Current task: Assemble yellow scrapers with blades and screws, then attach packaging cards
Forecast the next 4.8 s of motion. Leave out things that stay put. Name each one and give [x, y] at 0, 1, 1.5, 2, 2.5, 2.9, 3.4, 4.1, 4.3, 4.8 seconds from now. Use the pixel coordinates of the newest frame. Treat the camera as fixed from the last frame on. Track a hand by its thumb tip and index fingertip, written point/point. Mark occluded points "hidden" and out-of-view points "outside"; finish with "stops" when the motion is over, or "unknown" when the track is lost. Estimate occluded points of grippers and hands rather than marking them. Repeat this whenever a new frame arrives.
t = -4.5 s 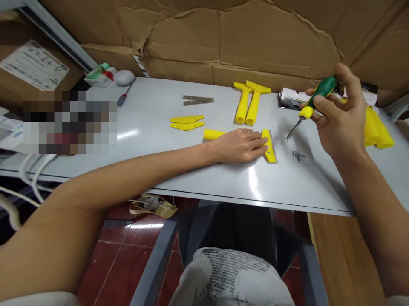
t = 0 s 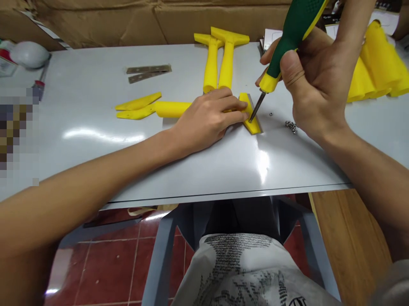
green and yellow screwdriver: [280, 59] [273, 66] [278, 55] [287, 43] [288, 46] [284, 51] [277, 50] [303, 31] [299, 32] [279, 45]
right hand: [298, 65]/outside [303, 65]/outside [280, 52]/outside [302, 75]/outside [307, 85]/outside [292, 78]/outside [288, 112]/outside [275, 49]/outside [292, 67]/outside [280, 96]/outside

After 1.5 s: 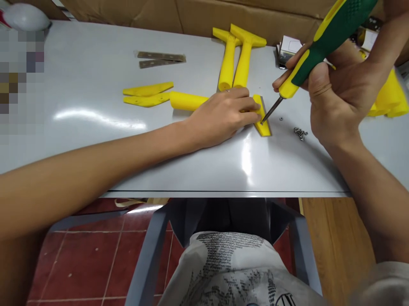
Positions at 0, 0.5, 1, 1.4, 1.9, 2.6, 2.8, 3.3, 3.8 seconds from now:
green and yellow screwdriver: [307, 65] [317, 54] [318, 58] [310, 62] [310, 60] [335, 46] [331, 47] [311, 55] [318, 56]
small metal screw: [261, 122] [266, 123] [264, 122] [263, 123] [261, 123] [267, 120] [271, 121] [263, 121] [263, 122]
right hand: [314, 62]/outside [331, 86]/outside [331, 96]/outside [318, 87]/outside [311, 119]/outside [312, 59]/outside [322, 78]/outside [303, 104]/outside [288, 104]/outside

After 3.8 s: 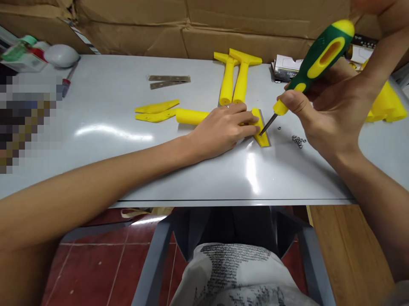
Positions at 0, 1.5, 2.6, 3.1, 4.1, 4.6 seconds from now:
green and yellow screwdriver: [304, 76] [307, 73] [303, 76] [308, 71] [305, 104] [291, 88]
right hand: [282, 117]/[384, 16] [313, 102]/[341, 25] [308, 104]/[340, 25] [290, 115]/[333, 17] [291, 105]/[287, 83] [277, 127]/[275, 127]

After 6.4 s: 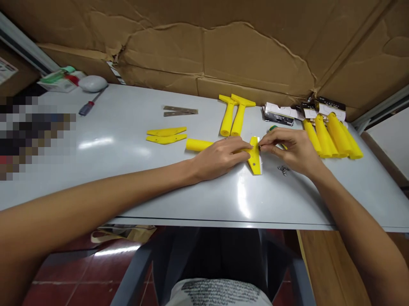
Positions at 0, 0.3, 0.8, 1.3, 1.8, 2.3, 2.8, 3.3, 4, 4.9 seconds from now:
yellow scraper with blade: [226, 150] [225, 149] [224, 149] [230, 151] [231, 145] [227, 144] [222, 142] [226, 147] [228, 146] [222, 143]
small metal screw: [254, 163] [254, 163] [254, 163] [256, 152] [258, 141] [256, 137] [250, 133] [254, 142] [254, 140] [247, 134]
left hand: [243, 154]/[246, 158] [246, 156]/[245, 160] [248, 160]/[243, 164] [249, 162]/[252, 163] [239, 152]/[253, 155] [231, 149]/[254, 151] [236, 145]/[248, 143] [244, 152]/[248, 153] [247, 152]/[248, 154] [244, 145]/[244, 146]
right hand: [260, 148]/[259, 148] [256, 147]/[257, 146] [258, 141]/[256, 149] [257, 150]/[257, 154] [250, 165]/[257, 162] [252, 162]/[257, 161] [254, 156]/[258, 158] [247, 158]/[253, 155] [243, 157]/[249, 158] [250, 150]/[262, 160]

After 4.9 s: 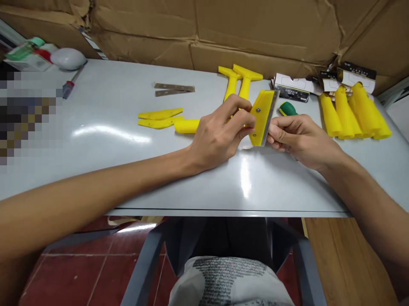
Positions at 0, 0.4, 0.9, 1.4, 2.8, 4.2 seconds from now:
yellow scraper with blade: [226, 124] [221, 123] [222, 148] [226, 153] stops
small metal screw: [258, 110] [255, 108] [253, 119] [247, 114] [247, 111] [254, 114]
small metal screw: hidden hidden hidden [274, 127] [258, 134] hidden
left hand: [253, 126]/[252, 126] [252, 122]/[253, 111] [266, 149]/[256, 134] [261, 137]/[253, 129] [273, 143]/[255, 121] [270, 142]/[255, 126]
right hand: [262, 130]/[274, 144] [249, 141]/[264, 139] [250, 143]/[266, 142] [274, 122]/[276, 116] [254, 140]/[260, 133] [260, 151]/[267, 121]

